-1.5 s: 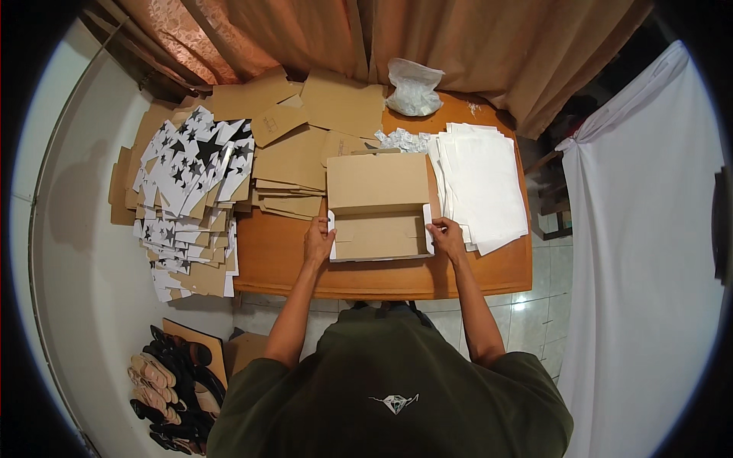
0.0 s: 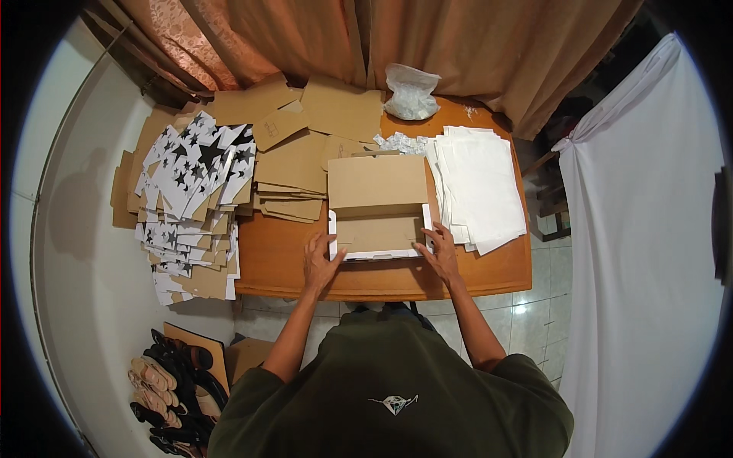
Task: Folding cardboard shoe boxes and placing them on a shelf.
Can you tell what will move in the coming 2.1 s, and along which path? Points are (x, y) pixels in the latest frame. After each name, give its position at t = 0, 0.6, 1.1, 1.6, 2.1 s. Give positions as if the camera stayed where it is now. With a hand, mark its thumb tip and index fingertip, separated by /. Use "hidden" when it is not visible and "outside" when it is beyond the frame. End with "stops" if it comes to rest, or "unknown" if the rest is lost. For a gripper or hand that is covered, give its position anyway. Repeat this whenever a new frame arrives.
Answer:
cardboard shoe box with star pattern: (379, 212) (378, 213) (379, 216) (380, 216) (381, 232)
left hand: (342, 250)/(332, 236) (350, 175)/(350, 148) (354, 184)/(356, 155) (362, 184)/(357, 170) (369, 243)/(367, 228)
right hand: (417, 245)/(424, 229) (403, 198)/(404, 151) (401, 197)/(396, 144) (399, 183)/(403, 167) (399, 238)/(407, 229)

